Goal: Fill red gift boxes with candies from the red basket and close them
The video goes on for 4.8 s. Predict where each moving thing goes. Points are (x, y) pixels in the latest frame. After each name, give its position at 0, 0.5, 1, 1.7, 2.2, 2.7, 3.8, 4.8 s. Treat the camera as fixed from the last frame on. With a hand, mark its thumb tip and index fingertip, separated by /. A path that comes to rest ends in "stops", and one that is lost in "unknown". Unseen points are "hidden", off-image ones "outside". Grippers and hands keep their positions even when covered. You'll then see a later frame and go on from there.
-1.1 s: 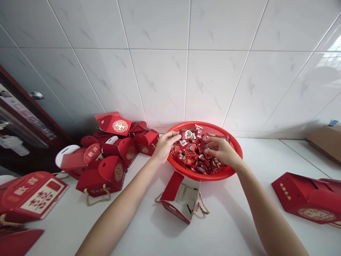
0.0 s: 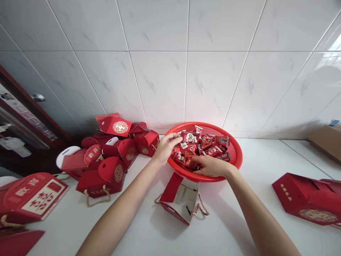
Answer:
bunch of red patterned candy packets: hidden hidden hidden hidden hidden hidden (195, 154) (201, 145)
right hand: (194, 172)/(187, 167) (195, 172)/(187, 172) (195, 172)/(192, 178) (197, 171)/(198, 178) (198, 152)/(206, 157) (215, 148)/(213, 152) (198, 162)/(196, 166) (200, 140)/(204, 141)

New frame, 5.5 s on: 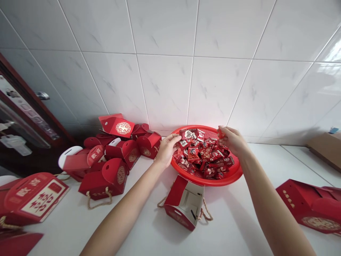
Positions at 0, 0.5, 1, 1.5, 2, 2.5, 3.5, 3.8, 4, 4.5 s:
red gift box with rope handles: (184, 203) (184, 203) (184, 203) (184, 203) (184, 203) (184, 203) (184, 203) (184, 203) (184, 203) (182, 213)
bunch of dark red and white wrapped candies: (187, 136) (187, 137) (188, 137) (188, 137) (189, 140) (193, 159) (189, 195) (171, 196) (168, 197) hidden
bunch of red patterned candy packets: (219, 137) (214, 145) (207, 151) (209, 142) (213, 152) (225, 155) (217, 240) (213, 234) (211, 234) (210, 237)
left hand: (184, 137)/(180, 138) (185, 137)/(181, 138) (185, 137)/(182, 139) (186, 138)/(183, 138) (186, 138)/(183, 140) (192, 154)/(187, 157) (183, 192)/(180, 198) (165, 190)/(160, 198) (162, 191)/(159, 198) (164, 197)/(171, 206)
right hand: (215, 125)/(219, 132) (212, 141)/(216, 143) (207, 156)/(212, 155) (209, 143)/(212, 142) (218, 159)/(220, 156) (233, 162)/(233, 161) (224, 230)/(222, 245) (221, 226)/(218, 236) (218, 224)/(213, 234) (220, 229)/(216, 239)

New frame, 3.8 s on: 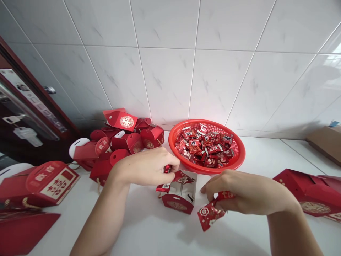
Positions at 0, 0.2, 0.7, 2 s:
bunch of dark red and white wrapped candies: (175, 180) (172, 181) hidden (182, 195)
bunch of red patterned candy packets: (212, 212) (210, 212) (210, 214) (208, 205)
left hand: (168, 175)/(165, 181) (166, 177)/(163, 181) (167, 182)/(174, 187) (175, 196)/(179, 192)
right hand: (219, 206)/(217, 213) (217, 204)/(212, 212) (218, 208)/(215, 216) (216, 201)/(211, 206)

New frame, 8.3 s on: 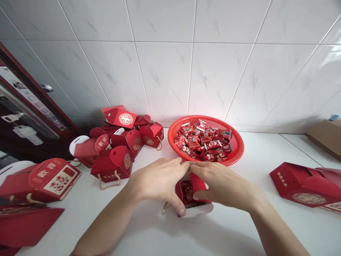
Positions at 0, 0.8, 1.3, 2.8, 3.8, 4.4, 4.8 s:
red gift box with rope handles: (193, 195) (201, 200) (200, 201) (224, 196) (278, 178) (306, 183) (308, 184)
left hand: (184, 216)/(186, 178) (185, 195)/(193, 179) (189, 202)/(186, 193) (222, 196)/(206, 187) (211, 169)/(213, 168) (203, 161)/(205, 161) (181, 140)/(183, 141)
right hand: (198, 191)/(193, 183) (220, 205)/(212, 193) (213, 199)/(209, 192) (224, 240)/(215, 245) (226, 180)/(225, 177) (254, 169)/(250, 172) (261, 169)/(261, 175)

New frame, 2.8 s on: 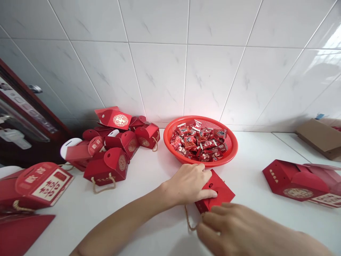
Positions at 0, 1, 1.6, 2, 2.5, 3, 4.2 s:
red gift box with rope handles: (215, 193) (268, 175) (293, 178) (297, 180) stops
red gift box with rope handles: (148, 135) (148, 135) (148, 135) (148, 135) (147, 135) (148, 136) (197, 199)
left hand: (216, 195)/(201, 186) (206, 168)/(207, 168) (197, 160)/(199, 161) (175, 141)/(178, 142) (143, 129)/(145, 121) (142, 130)/(148, 130) (181, 187)/(179, 200)
right hand: (218, 238)/(209, 243) (221, 178)/(220, 176) (247, 167)/(244, 170) (254, 167)/(254, 173) (205, 222)/(206, 226) (199, 217)/(201, 220) (205, 191)/(203, 201)

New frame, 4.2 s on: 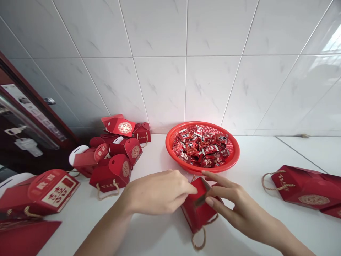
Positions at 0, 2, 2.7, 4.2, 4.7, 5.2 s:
red gift box with rope handles: (199, 206) (209, 209) (211, 210) (213, 217) (212, 214) (211, 208)
left hand: (183, 194)/(181, 207) (197, 198)/(197, 199) (218, 241)/(203, 188) outside/(208, 174) (206, 251)/(218, 213) (208, 238)/(216, 228)
right hand: (207, 198)/(206, 209) (223, 210)/(211, 190) (236, 238)/(215, 191) (233, 243)/(207, 197) (230, 233)/(208, 196) (230, 228)/(206, 189)

